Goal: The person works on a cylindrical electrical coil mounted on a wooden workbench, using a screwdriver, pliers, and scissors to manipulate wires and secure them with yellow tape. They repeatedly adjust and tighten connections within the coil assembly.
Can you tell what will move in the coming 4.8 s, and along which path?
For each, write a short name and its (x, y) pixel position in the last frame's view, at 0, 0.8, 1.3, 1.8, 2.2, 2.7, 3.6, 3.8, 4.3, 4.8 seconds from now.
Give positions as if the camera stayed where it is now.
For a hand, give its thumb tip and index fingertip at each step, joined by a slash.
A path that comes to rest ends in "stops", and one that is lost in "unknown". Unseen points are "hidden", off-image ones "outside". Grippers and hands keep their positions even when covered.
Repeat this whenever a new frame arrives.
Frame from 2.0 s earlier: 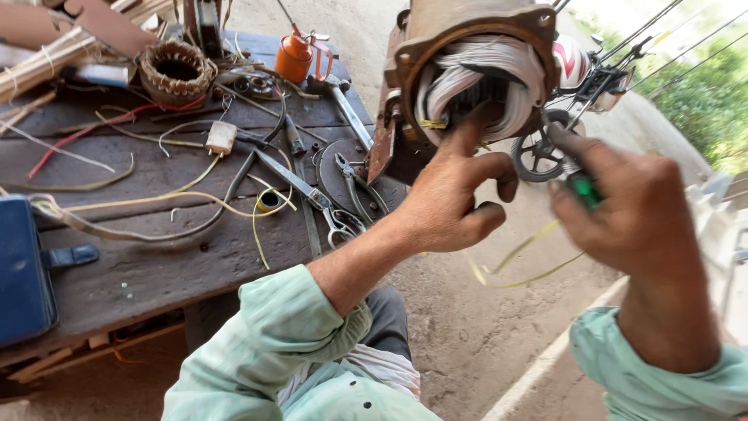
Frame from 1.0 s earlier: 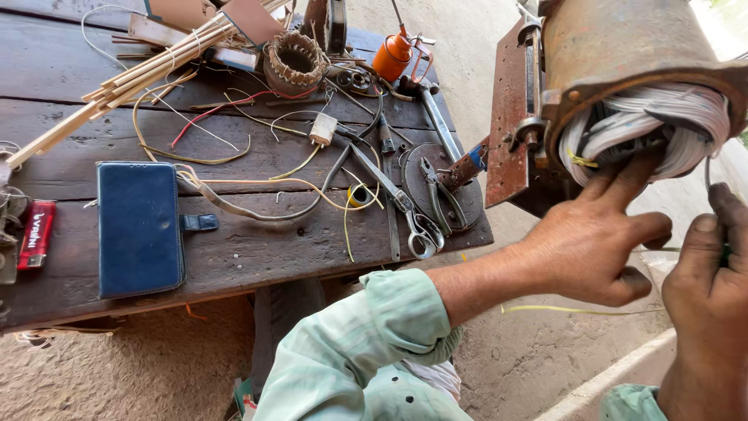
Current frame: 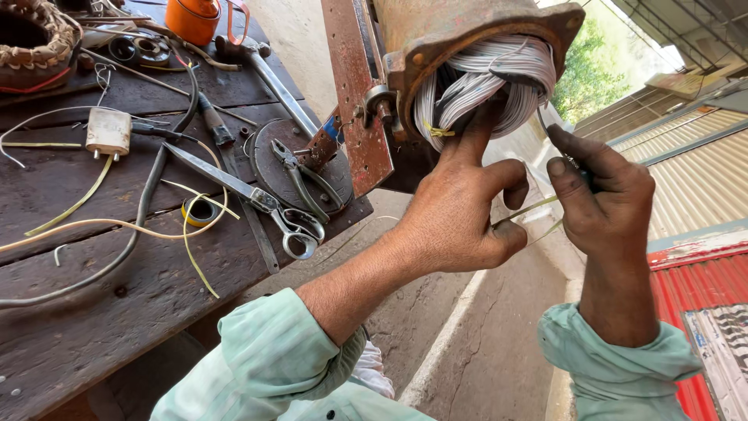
green-handled screwdriver: (573, 164) (546, 152) (600, 108) (623, 111) (635, 102) (635, 102) (635, 102) (635, 102) (635, 102) hidden
long yellow tying strip: (535, 208) (532, 197) (582, 186) (518, 219) (473, 241) (411, 234) (387, 308) (368, 315) (369, 294) (358, 291)
left hand: (514, 225)/(510, 202) (493, 225)/(498, 200) (487, 229)/(491, 207) (471, 221)/(476, 202) (482, 222)/(492, 200) (389, 254)/(392, 241) (333, 302)/(336, 293) (326, 298)/(327, 281) (363, 317)/(361, 298) (358, 321)/(357, 296)
right hand: (554, 167)/(561, 140) (556, 157)/(556, 136) (590, 123)/(579, 106) (569, 111)/(603, 76) (540, 215)/(545, 202) (429, 243)/(423, 228) (436, 320)/(421, 318) (373, 330)/(369, 322) (362, 318)/(364, 302) (344, 313)/(344, 300)

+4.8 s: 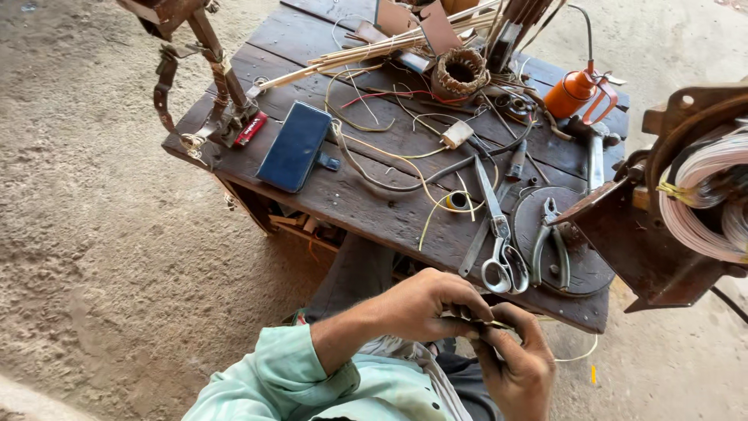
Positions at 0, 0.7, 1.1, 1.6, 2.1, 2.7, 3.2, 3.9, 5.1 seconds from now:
long yellow tying strip: (497, 325) (481, 322) (488, 338) (485, 329) (481, 307) (486, 315) (528, 296) (528, 293) (610, 339)
left hand: (473, 338)/(489, 320) (468, 322)/(474, 312) (488, 321)/(495, 308) (491, 313)/(496, 296) (484, 286)/(487, 271) (489, 310)/(489, 298) outside outside outside
right hand: (473, 334)/(481, 322) (485, 325)/(492, 313) (501, 325)/(505, 314) (498, 306)/(507, 301) (492, 295)/(494, 275) (492, 314)/(498, 298) unknown

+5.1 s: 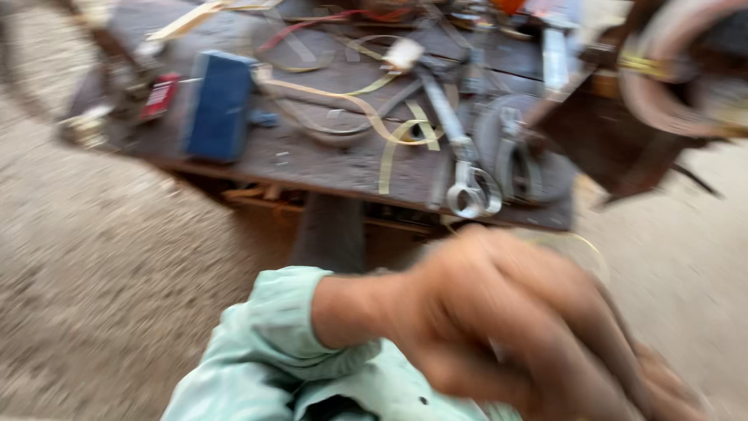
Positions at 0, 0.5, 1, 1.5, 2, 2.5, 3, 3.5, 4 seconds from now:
long yellow tying strip: (590, 248) (737, 273) outside outside outside outside (712, 219) (723, 221) (728, 197)
left hand: (549, 403)/(599, 392) (574, 150)/(565, 70) (574, 205)/(578, 113) (549, 214)/(567, 128) (642, 200)/(729, 157) (734, 182)/outside outside outside (744, 152)/outside
right hand: (606, 395)/(617, 380) (736, 314)/outside outside outside/(734, 217) outside outside outside outside (701, 274)/(739, 263)

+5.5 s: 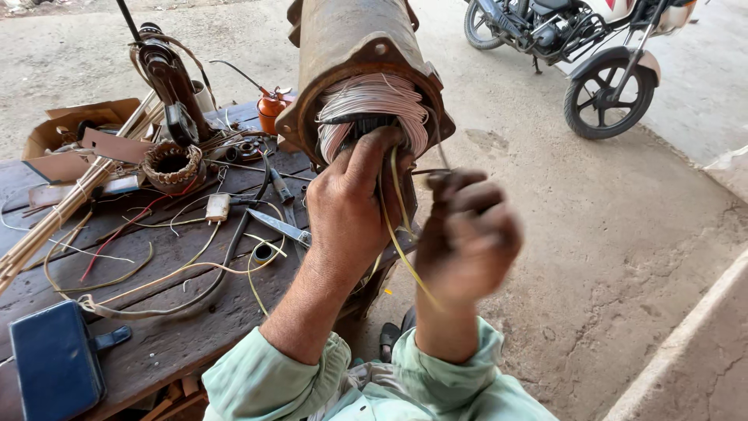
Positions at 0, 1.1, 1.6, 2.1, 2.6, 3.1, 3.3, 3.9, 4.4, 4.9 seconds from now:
green-handled screwdriver: (450, 178) (508, 208) hidden hidden hidden hidden hidden hidden hidden hidden
long yellow tying strip: (400, 222) (391, 205) (405, 226) (392, 200) (423, 217) (458, 109) (450, 106) (450, 126) (449, 132) (450, 125)
left hand: (401, 155)/(396, 134) (402, 166)/(397, 150) (408, 173)/(410, 149) (384, 184)/(393, 155) (406, 181)/(408, 166) (407, 186)/(411, 168) (409, 188)/(414, 170) (402, 167)/(393, 155) (418, 166)/(406, 164) (401, 178)/(388, 155)
right hand: (476, 222)/(465, 238) (503, 180)/(505, 207) (320, 413)/(296, 401) (278, 318)/(267, 294) (487, 150)/(522, 108) (466, 129)/(481, 120) (455, 115)/(465, 116) (458, 168)/(475, 158) (471, 157)/(467, 143) (470, 157)/(482, 142)

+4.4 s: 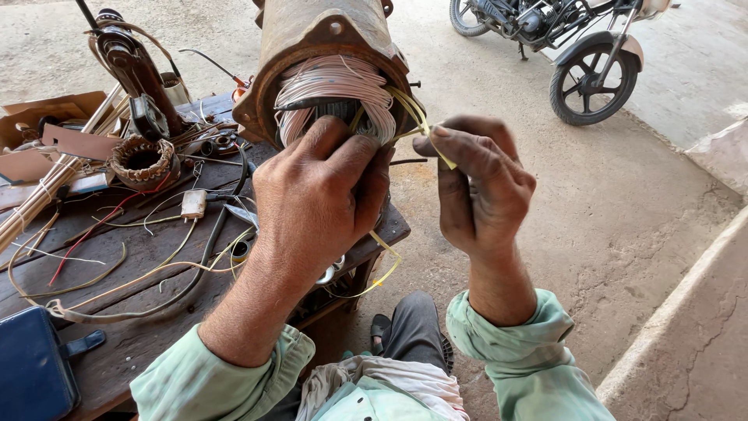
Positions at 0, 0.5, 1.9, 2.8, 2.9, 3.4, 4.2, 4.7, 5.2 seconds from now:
long yellow tying strip: (418, 119) (419, 111) (418, 100) (428, 114) (429, 116) (419, 135) (412, 113) (353, 209) (314, 194)
left hand: (389, 157)/(376, 155) (370, 169)/(354, 146) (377, 129)/(371, 117) (373, 148)/(390, 100) (382, 146)/(399, 103) (390, 130)/(386, 119) (361, 197)/(355, 188) (342, 358)/(346, 343) (319, 331)/(310, 324)
right hand: (443, 145)/(436, 131) (442, 146)/(453, 129) (450, 119)/(464, 120) (455, 139)/(465, 147) (450, 139)/(461, 147) (428, 144)/(430, 136) (490, 125)/(462, 114) (444, 15)/(421, 45) (431, 93)/(414, 113)

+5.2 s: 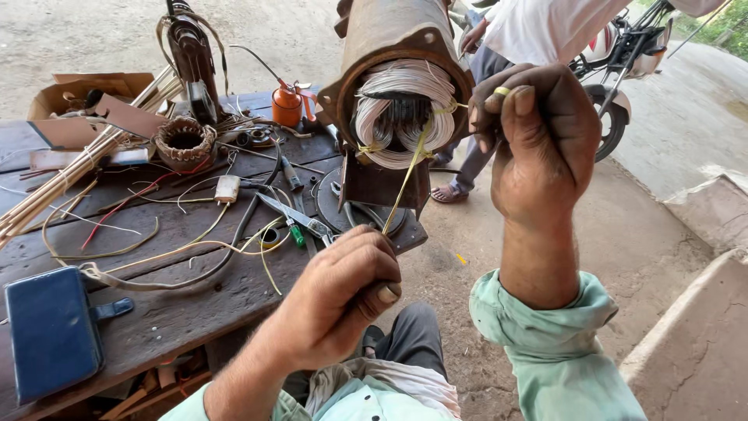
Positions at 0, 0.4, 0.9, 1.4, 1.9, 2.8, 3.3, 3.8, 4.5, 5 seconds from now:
long yellow tying strip: (411, 170) (414, 192) (380, 169) (401, 176) (419, 176) (429, 202) (473, 174) (470, 196) (477, 156) (473, 126)
left hand: (395, 293)/(386, 286) (403, 267)/(399, 260) (410, 107)/(446, 75) (440, 113)/(446, 88) (436, 116)/(457, 73) (465, 160)/(470, 121) (431, 189)/(457, 168) (446, 183)/(464, 170) (443, 182)/(466, 164) (445, 137)/(450, 134)
right hand: (534, 94)/(506, 112) (411, 181)/(414, 174) (415, 178)/(424, 175) (464, 162)/(446, 176) (464, 186)/(456, 186) (475, 188)/(476, 180) (475, 192)/(480, 189) (464, 212)/(459, 196) (467, 155)/(479, 136) (472, 139)/(488, 108)

